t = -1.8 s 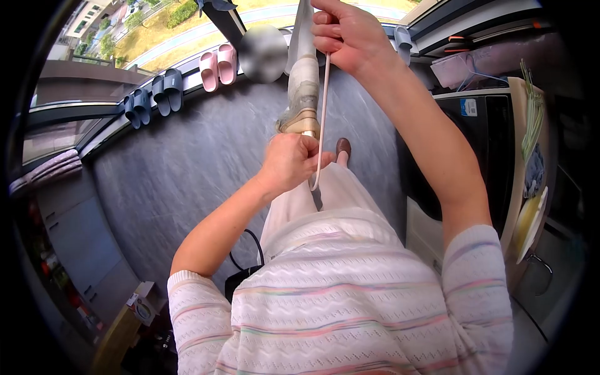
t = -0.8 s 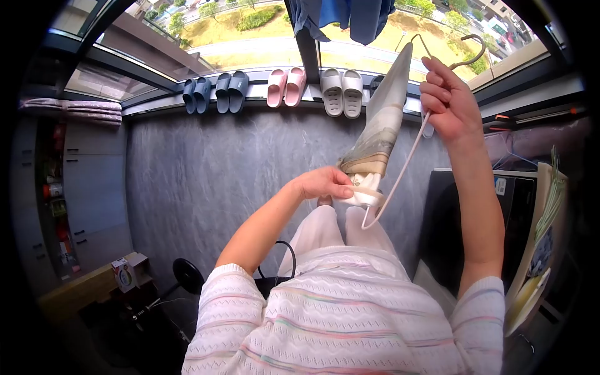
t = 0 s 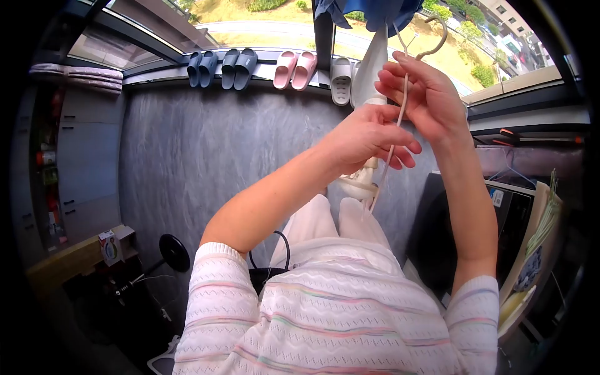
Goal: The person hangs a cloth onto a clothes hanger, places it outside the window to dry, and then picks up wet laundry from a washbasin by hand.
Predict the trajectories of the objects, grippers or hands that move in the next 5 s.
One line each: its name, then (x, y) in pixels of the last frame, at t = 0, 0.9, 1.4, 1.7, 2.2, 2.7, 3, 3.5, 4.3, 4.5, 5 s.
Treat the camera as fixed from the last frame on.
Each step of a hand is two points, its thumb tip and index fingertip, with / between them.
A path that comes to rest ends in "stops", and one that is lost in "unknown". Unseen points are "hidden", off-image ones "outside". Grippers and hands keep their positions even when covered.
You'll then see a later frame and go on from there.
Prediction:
pale clothes hanger: (404, 98) (352, 90) (356, 112) (370, 120) (372, 116) (385, 126) (387, 130) (386, 127) (403, 110) (414, 107) (421, 112)
cream cloth: (367, 94) (351, 151) (375, 167) (367, 169) (371, 157) (367, 170) (377, 167) (373, 163) (373, 133) (372, 123) (368, 127)
left hand: (408, 135)/(414, 127) (363, 98)/(375, 93) (344, 91)/(365, 86) (368, 108)/(384, 104) (378, 113)/(389, 108) (394, 129)/(403, 127) (398, 133)/(405, 131) (395, 126)/(401, 122) (371, 75)/(376, 73) (356, 100)/(352, 95) (378, 102)/(375, 107)
right hand: (405, 56)/(397, 61) (381, 196)/(380, 183) (400, 180)/(397, 190) (394, 181)/(394, 190) (392, 177)/(392, 171) (384, 188)/(381, 186) (401, 199)/(401, 190) (396, 204)/(398, 197) (389, 87)/(378, 90) (405, 79)/(389, 92) (410, 88)/(395, 99)

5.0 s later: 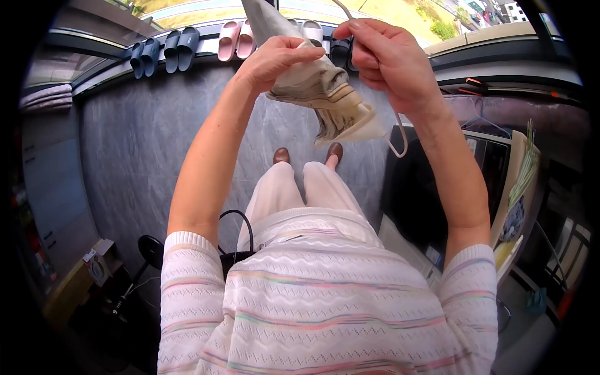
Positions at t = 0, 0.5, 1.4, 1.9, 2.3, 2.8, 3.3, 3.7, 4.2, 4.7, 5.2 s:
pale clothes hanger: (370, 52) (345, 60) (306, 59) (274, 67) (279, 61) (268, 67) (269, 62) (262, 49) (229, 65) (182, 103) (154, 162)
cream cloth: (309, 80) (285, 78) (269, 78) (259, 97) (263, 91) (253, 95) (251, 95) (239, 98) (234, 132) (209, 190) (220, 203)
left hand: (320, 51)/(319, 58) (340, 103)/(341, 103) (335, 145)/(333, 134) (325, 145)/(323, 146) (323, 147)/(322, 153) (317, 136)/(309, 139) (299, 136)/(299, 127) (282, 174)/(282, 161) (203, 66)/(226, 61) (145, 78)/(158, 64) (111, 150)/(113, 132)
right hand: (353, 24)/(335, 40) (325, 30)/(310, 44) (288, 43)/(278, 58) (259, 51)/(251, 67) (266, 46)/(256, 61) (259, 50)/(248, 66) (258, 44)/(245, 60) (250, 25)/(232, 45) (218, 48)/(205, 65) (277, 144)/(272, 142) (261, 170)/(261, 160)

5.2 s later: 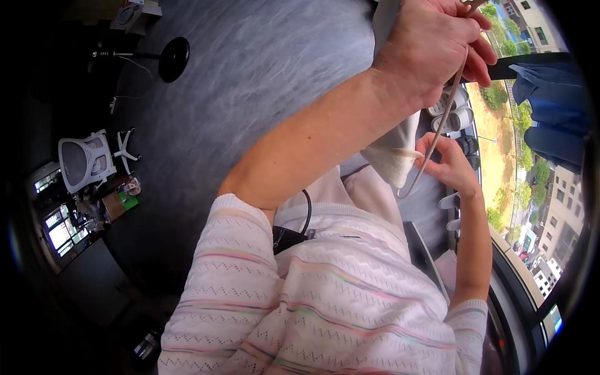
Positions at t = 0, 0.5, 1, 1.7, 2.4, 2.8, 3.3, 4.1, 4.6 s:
pale clothes hanger: (459, 75) outside outside hidden hidden (557, 104) (549, 229) (537, 316) hidden
cream cloth: (392, 141) (403, 61) outside outside outside (522, 122) (502, 230) (492, 241) (517, 227)
blue shirt: (553, 112) (553, 112) (553, 112) hidden (457, 323) (507, 315) stops
left hand: (476, 24)/(486, 28) outside unknown
right hand: (416, 162)/(422, 157) (423, 130)/(419, 144) (569, 106)/(565, 100) unknown

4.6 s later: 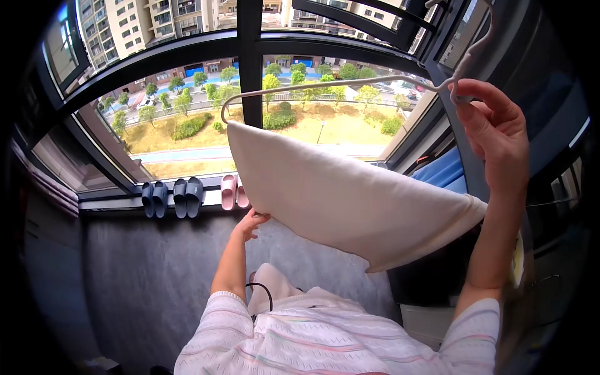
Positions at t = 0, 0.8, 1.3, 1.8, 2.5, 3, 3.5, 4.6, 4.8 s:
pale clothes hanger: (436, 91) (369, 29) (342, 11) outside outside outside outside outside outside
cream cloth: (347, 202) (319, 133) (308, 94) (311, 38) outside outside (322, 12) (320, 8) (326, 4)
left hand: (272, 218)/(266, 211) (277, 187)/(285, 193) (271, 158)/(278, 164) (284, 42)/(288, 46) outside (289, 21)/(288, 26) (304, 18)/(295, 20) outside outside
right hand: (464, 111)/(455, 86) (380, 33)/(379, 30) (348, 11)/(346, 10) outside outside outside outside (348, 17)/(345, 11) outside

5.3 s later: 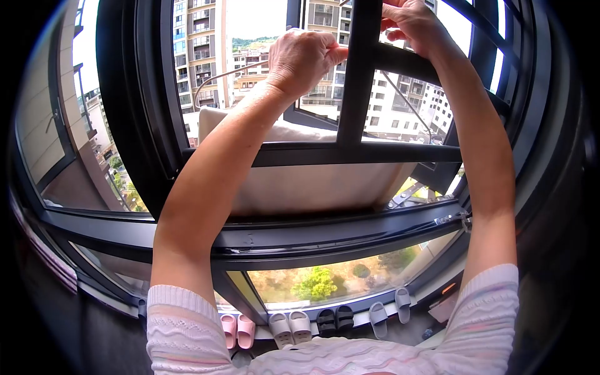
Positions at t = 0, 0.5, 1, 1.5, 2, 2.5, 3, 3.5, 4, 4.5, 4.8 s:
pale clothes hanger: (342, 54) (346, 53) (338, 60) (341, 81) (341, 84) (341, 81) (340, 87) (337, 90) (241, 146) hidden hidden
cream cloth: (309, 183) (317, 183) (313, 185) (307, 187) (303, 188) (309, 188) (311, 187) (320, 185) (303, 245) stops
dark-framed window screen: (522, 346) (522, 346) (522, 346) (522, 346) (522, 346) (522, 346) (522, 346) (522, 346) (522, 346) (535, 327) (540, 314)
left hand: (342, 51)/(332, 53) (357, 59)/(351, 58) (326, 67)/(321, 67) (323, 76)/(309, 86) (362, 13)/(357, 72) (345, 12)/(361, 73) (347, 35)/(356, 79) (346, 52)/(350, 71) (280, 260)/(288, 256) (260, 365)/(264, 361) (256, 372)/(259, 369)
right hand: (371, 4)/(369, 11) (417, 10)/(412, 11) (392, 3)/(385, 3) (374, 16)/(385, 50) (372, 23)/(375, 55) (375, 1)/(385, 42) (370, 15)/(366, 44) (413, 126)/(401, 113) outside unknown

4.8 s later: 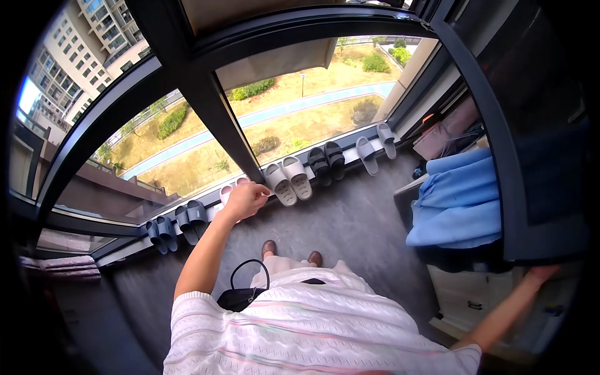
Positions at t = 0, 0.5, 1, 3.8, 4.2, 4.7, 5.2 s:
dark-framed window screen: (530, 145) (497, 96) outside hidden outside hidden hidden
blue shirt: (457, 202) (420, 200) (327, 58) (240, 64) stops
left hand: (264, 199)/(266, 195) (211, 196)/(213, 195) (186, 203)/(189, 200) unknown
right hand: (556, 245)/(556, 239) (517, 237)/(519, 206) (173, 15)/outside unknown

